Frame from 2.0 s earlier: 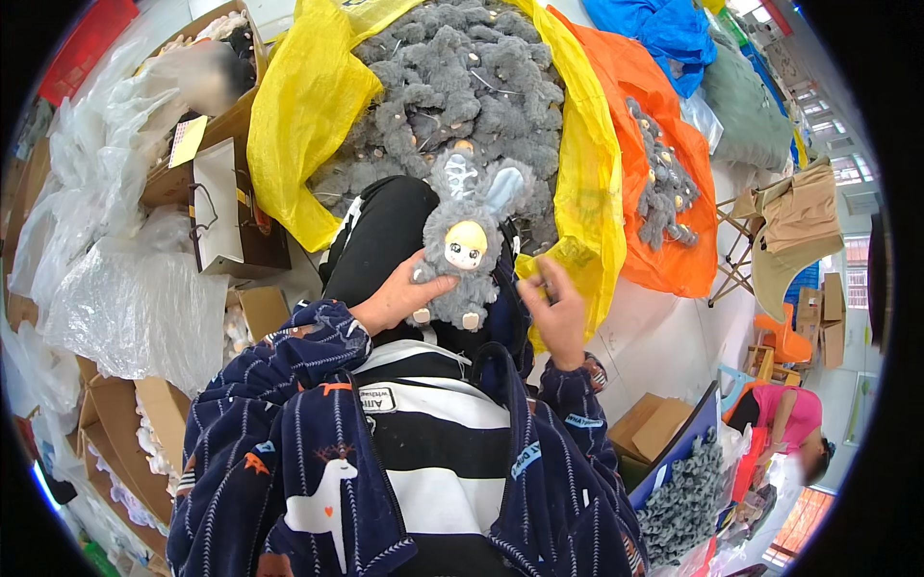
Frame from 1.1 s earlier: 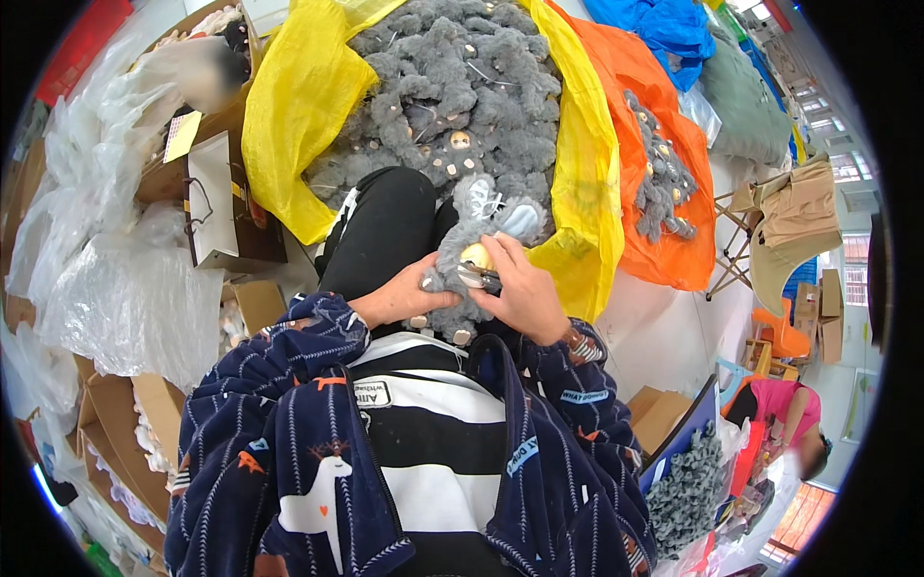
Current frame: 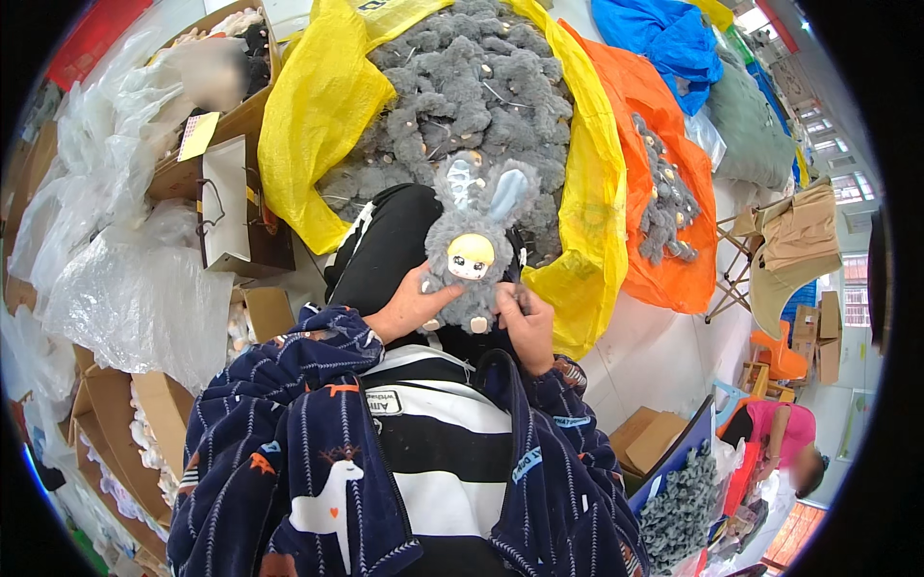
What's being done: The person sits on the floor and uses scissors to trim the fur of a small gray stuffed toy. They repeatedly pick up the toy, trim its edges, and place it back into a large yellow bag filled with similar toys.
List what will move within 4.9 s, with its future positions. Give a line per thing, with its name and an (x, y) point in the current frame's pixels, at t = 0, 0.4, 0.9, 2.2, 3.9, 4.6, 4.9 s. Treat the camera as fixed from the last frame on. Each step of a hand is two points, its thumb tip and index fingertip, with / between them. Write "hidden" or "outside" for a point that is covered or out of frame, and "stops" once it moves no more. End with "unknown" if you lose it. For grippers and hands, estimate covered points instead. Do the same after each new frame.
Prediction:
gray plush bunny doll: (469, 252) (470, 250) (470, 274) (463, 284) (459, 284) stops
small black thread scissors: (520, 299) (528, 283) (513, 284) (519, 310) (485, 304) (493, 318) (490, 327)
left hand: (459, 289)/(462, 268) (460, 289)/(462, 267) (463, 310)/(456, 251) (451, 317)/(450, 273) (449, 313)/(446, 269) (449, 310)/(440, 261) (451, 307)/(442, 258)
right hand: (499, 296)/(496, 292) (509, 290)/(500, 284) (489, 284)/(500, 262) (505, 305)/(514, 293) (477, 306)/(486, 294) (489, 322)/(494, 311) (482, 330)/(488, 318)

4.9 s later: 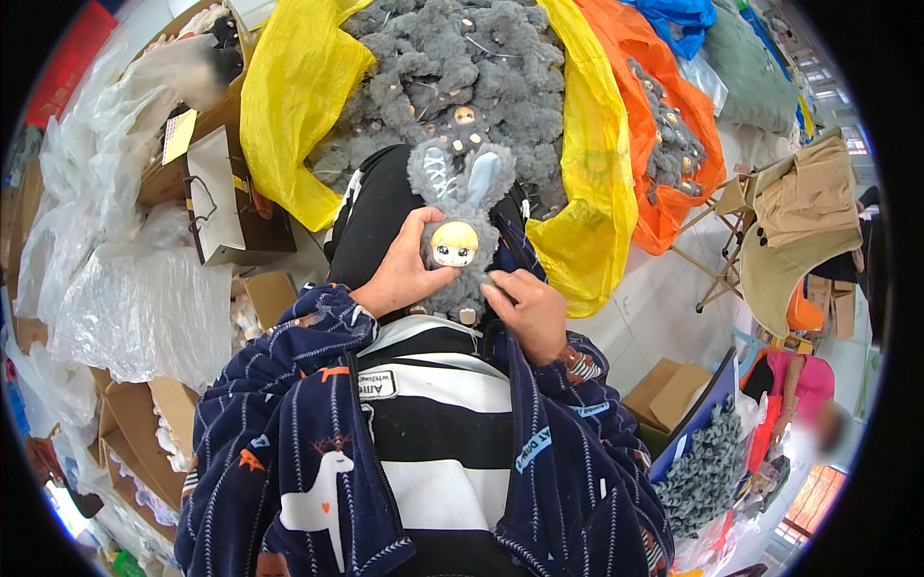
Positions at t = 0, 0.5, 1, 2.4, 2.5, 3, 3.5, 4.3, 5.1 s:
small black thread scissors: (498, 287) (497, 269) (510, 274) (520, 265) (520, 265) (518, 262) (514, 257) stops
right hand: (490, 291)/(495, 278) (497, 283)/(503, 268) (505, 283)/(508, 270) (505, 268)/(511, 246) (505, 267)/(512, 245) stops

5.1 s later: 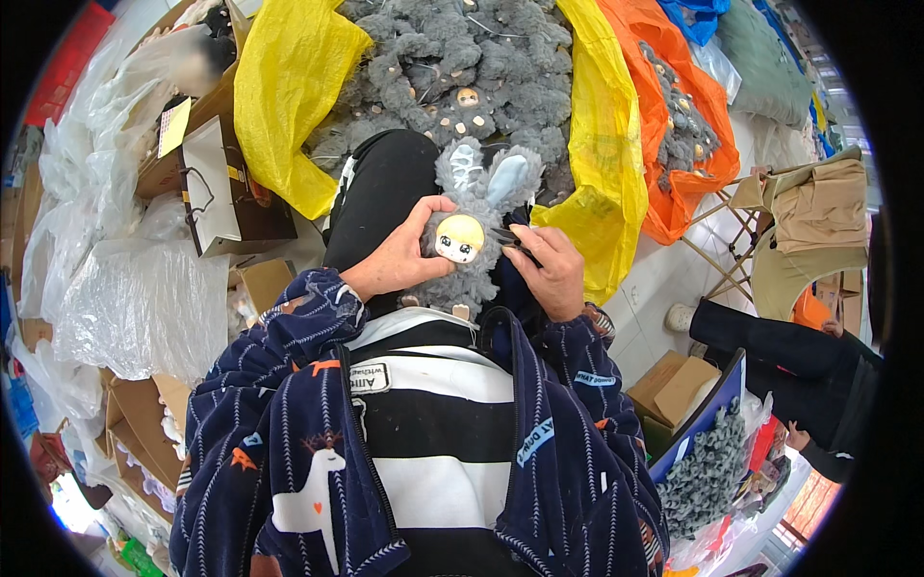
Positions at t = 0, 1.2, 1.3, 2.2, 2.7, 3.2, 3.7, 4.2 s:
small black thread scissors: (517, 244) (509, 242) (511, 244) (529, 233) (521, 263) (519, 260) (517, 260) (521, 269)
right hand: (511, 253)/(517, 229) (503, 255)/(505, 231) (502, 257)/(503, 233) (510, 239)/(519, 215) (510, 270)/(517, 246) (511, 268)/(517, 243) (500, 268)/(504, 244) (509, 277)/(514, 253)

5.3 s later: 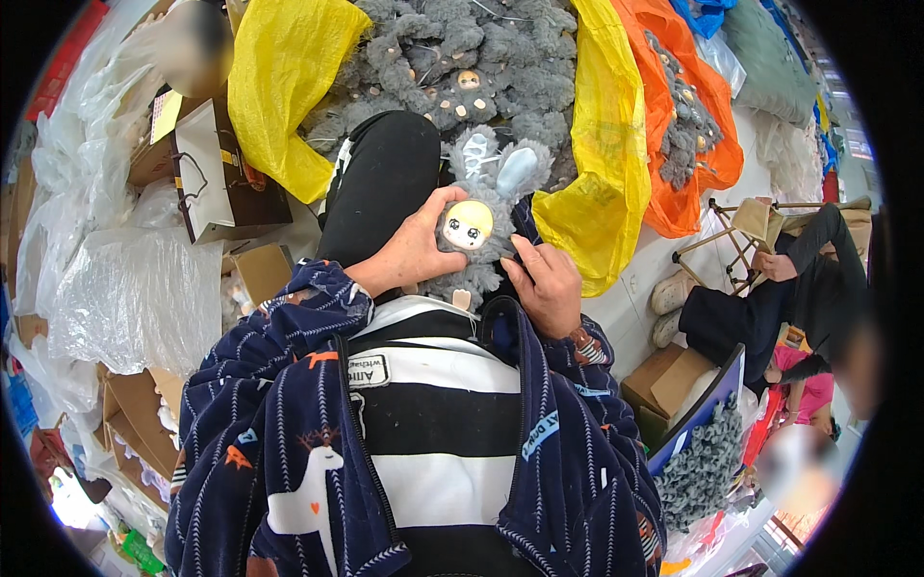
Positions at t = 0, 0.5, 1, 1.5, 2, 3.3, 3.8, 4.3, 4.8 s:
small black thread scissors: (520, 260) (513, 261) (509, 259) (498, 250) (504, 254) (502, 243) (511, 249) (526, 232) (526, 255)
right hand: (508, 267)/(517, 241) (505, 268)/(511, 244) (505, 268)/(510, 245) (501, 264)/(507, 241) (502, 265)/(510, 242) (500, 256)/(512, 235) (493, 254)/(501, 237) (504, 237)/(519, 217) (506, 251)/(519, 231)

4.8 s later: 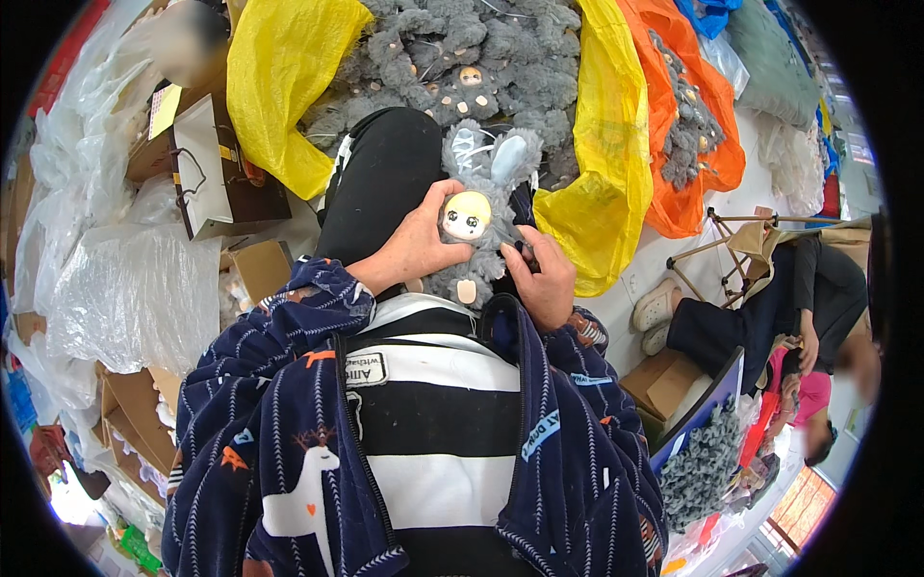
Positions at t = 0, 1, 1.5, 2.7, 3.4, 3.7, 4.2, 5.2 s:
small black thread scissors: (527, 255) (518, 250) (520, 247) (532, 230) (519, 248) (531, 233) (520, 247) (518, 254)
right hand: (507, 250)/(521, 231) (507, 253)/(519, 233) (499, 250)/(503, 233) (508, 238)/(510, 241) (499, 250)/(506, 240) (505, 245)/(507, 247) (500, 246)/(504, 243) (506, 256)/(517, 235)

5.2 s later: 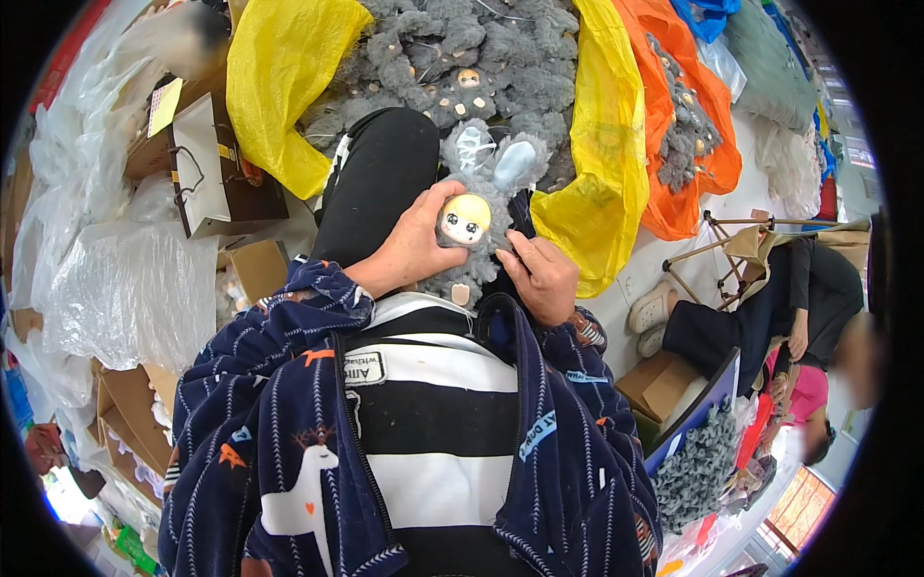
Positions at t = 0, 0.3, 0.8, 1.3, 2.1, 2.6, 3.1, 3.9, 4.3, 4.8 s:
small black thread scissors: (514, 254) (514, 253) (513, 238) (563, 233) (541, 241) (516, 246) (533, 244) (525, 240) (524, 232) (541, 216)
right hand: (503, 256)/(513, 236) (501, 253)/(510, 236) (496, 239)/(508, 229) (531, 238)/(533, 236) (516, 244)/(518, 237) (507, 249)/(515, 233) (514, 243)/(525, 225) (506, 235)/(519, 219) (508, 226)/(514, 216) (526, 223)/(533, 212)

